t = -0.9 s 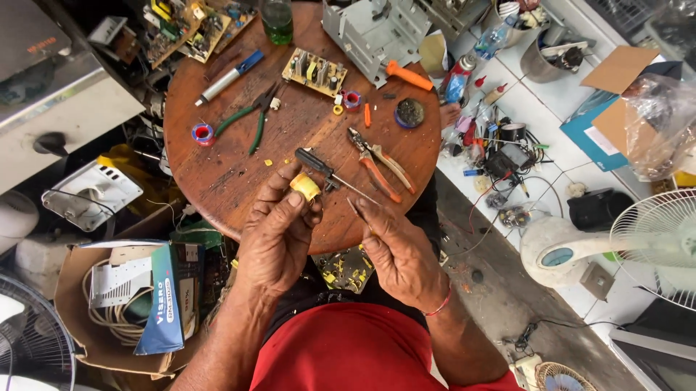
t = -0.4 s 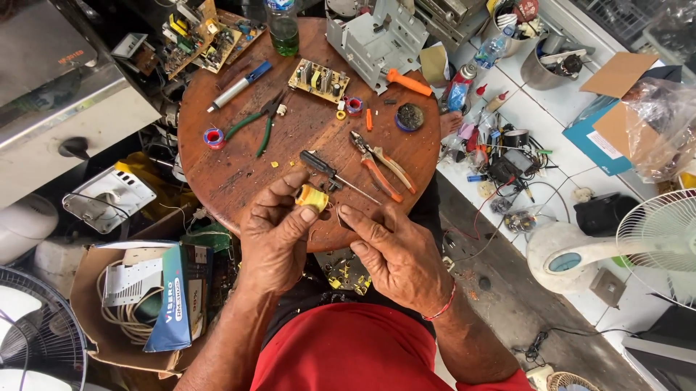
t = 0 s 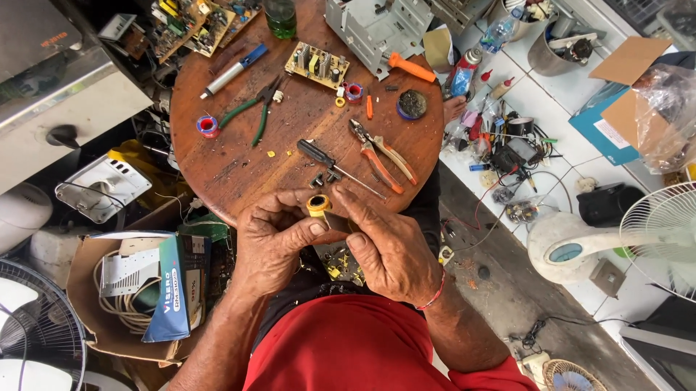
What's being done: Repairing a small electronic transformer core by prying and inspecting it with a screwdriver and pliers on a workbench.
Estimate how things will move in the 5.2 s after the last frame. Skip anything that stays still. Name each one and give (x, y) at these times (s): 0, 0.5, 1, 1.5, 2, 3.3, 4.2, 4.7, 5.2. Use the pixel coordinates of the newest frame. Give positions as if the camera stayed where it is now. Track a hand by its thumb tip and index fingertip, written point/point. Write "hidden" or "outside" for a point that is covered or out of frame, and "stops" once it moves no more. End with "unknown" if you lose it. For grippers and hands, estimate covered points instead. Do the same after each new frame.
yellow-taped transformer bobbin: (319, 206) (334, 205) (340, 204) (338, 208) (336, 207) (338, 207) (340, 204) (333, 204) (332, 201)
yellow utility knife: (344, 225) (344, 216) (350, 213) (359, 216) (394, 214) (389, 196) (407, 190) (406, 199) (414, 176)
yellow tape strip: hidden hidden hidden hidden hidden (353, 204) (361, 194) (360, 200) (365, 183)
left hand: (330, 230)/(314, 193) (329, 218)/(328, 194) (346, 221)/(334, 203) (342, 222)/(329, 199) (341, 218)/(324, 198) (333, 210)/(343, 200) (345, 199)/(355, 193) (348, 209)/(345, 192) (325, 206)/(335, 183)
right hand: (350, 229)/(325, 181) (350, 225)/(339, 187) (360, 222)/(348, 183) (372, 215)/(346, 209) (358, 210)/(360, 184) (363, 198)/(358, 206) (384, 194)/(376, 196) (384, 198)/(377, 195) (392, 176)/(387, 174)

